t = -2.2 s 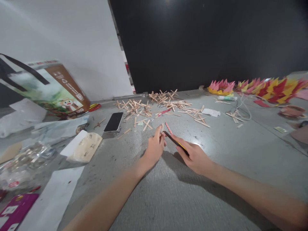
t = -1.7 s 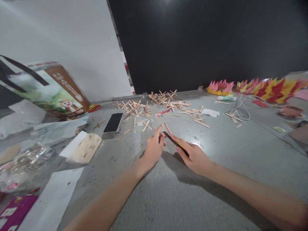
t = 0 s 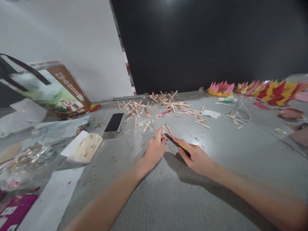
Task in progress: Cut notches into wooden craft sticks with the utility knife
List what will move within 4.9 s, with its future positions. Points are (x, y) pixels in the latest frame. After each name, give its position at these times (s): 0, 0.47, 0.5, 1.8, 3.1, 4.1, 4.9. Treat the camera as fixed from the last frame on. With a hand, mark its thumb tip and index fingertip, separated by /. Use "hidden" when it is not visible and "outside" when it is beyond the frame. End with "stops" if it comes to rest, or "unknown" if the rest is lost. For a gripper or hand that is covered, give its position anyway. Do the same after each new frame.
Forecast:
right hand: (180, 149)/(172, 139) (181, 149)/(173, 140) (181, 149)/(173, 140) (178, 143)/(171, 139) (177, 149)/(171, 142) (176, 146)/(169, 142) (176, 143)/(169, 141)

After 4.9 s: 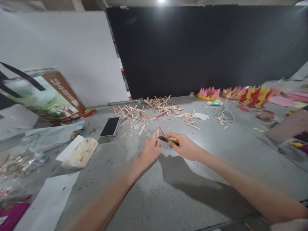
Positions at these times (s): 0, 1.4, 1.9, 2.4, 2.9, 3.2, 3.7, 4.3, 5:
yellow and black utility knife: (168, 140) (169, 149) (167, 140) (167, 140) (168, 142) stops
wooden craft stick: (157, 135) (156, 133) (153, 132) (151, 132) (153, 132) stops
left hand: (158, 142)/(159, 134) (157, 139)/(158, 133) (155, 136)/(155, 133) (156, 135)/(155, 132) (158, 135)/(157, 131) stops
right hand: (169, 143)/(163, 142) (184, 143)/(178, 132) (173, 144)/(168, 140) (170, 144)/(166, 139) (170, 148)/(162, 137) stops

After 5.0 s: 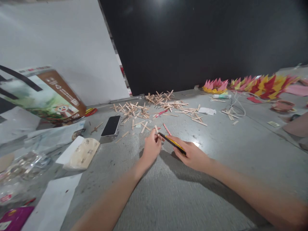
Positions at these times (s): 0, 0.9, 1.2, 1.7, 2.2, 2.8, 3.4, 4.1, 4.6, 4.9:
yellow and black utility knife: (172, 142) (173, 143) (174, 141) (172, 140) (173, 142) (172, 140) (172, 142) (171, 139) (171, 135) (172, 139)
left hand: (161, 135)/(161, 130) (163, 137)/(163, 130) (163, 139)/(164, 133) stops
right hand: (176, 149)/(167, 137) (176, 148)/(168, 137) (176, 144)/(168, 137) (174, 144)/(166, 138) (174, 145)/(167, 140) (173, 144)/(166, 139) (174, 147)/(167, 139) (172, 142)/(165, 138) (172, 139)/(165, 137) (172, 143)/(166, 138)

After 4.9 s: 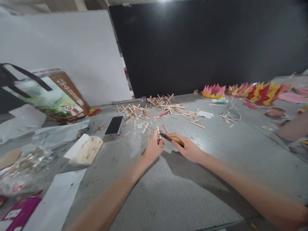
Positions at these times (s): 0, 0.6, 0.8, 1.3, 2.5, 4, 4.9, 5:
right hand: (172, 143)/(166, 138) (173, 143)/(167, 138) (173, 138)/(167, 137) (174, 140)/(167, 138) (171, 140)/(166, 137) (173, 147)/(167, 139) (173, 149)/(167, 139) (173, 150)/(167, 139)

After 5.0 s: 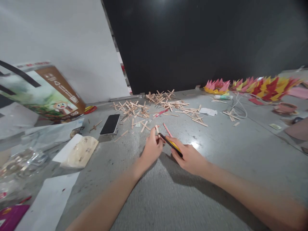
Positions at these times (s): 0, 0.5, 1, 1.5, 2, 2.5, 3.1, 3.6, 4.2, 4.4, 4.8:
yellow and black utility knife: (171, 144) (171, 144) (171, 143) (172, 142) (172, 142) (174, 142) (173, 138) (172, 138) (171, 139) (172, 139) (178, 139)
wooden craft stick: (157, 131) (158, 130) (158, 129) (158, 129) (158, 130) (160, 133) (159, 132) (158, 132) (158, 132) (159, 132) (164, 133)
right hand: (173, 151)/(167, 139) (174, 150)/(167, 138) (173, 150)/(166, 137) (174, 149)/(165, 137) (174, 147)/(166, 137) (175, 145)/(168, 140) (172, 141)/(166, 138) (171, 141)/(166, 139) (170, 142)/(165, 138) (171, 141)/(167, 139) (176, 141)/(171, 140)

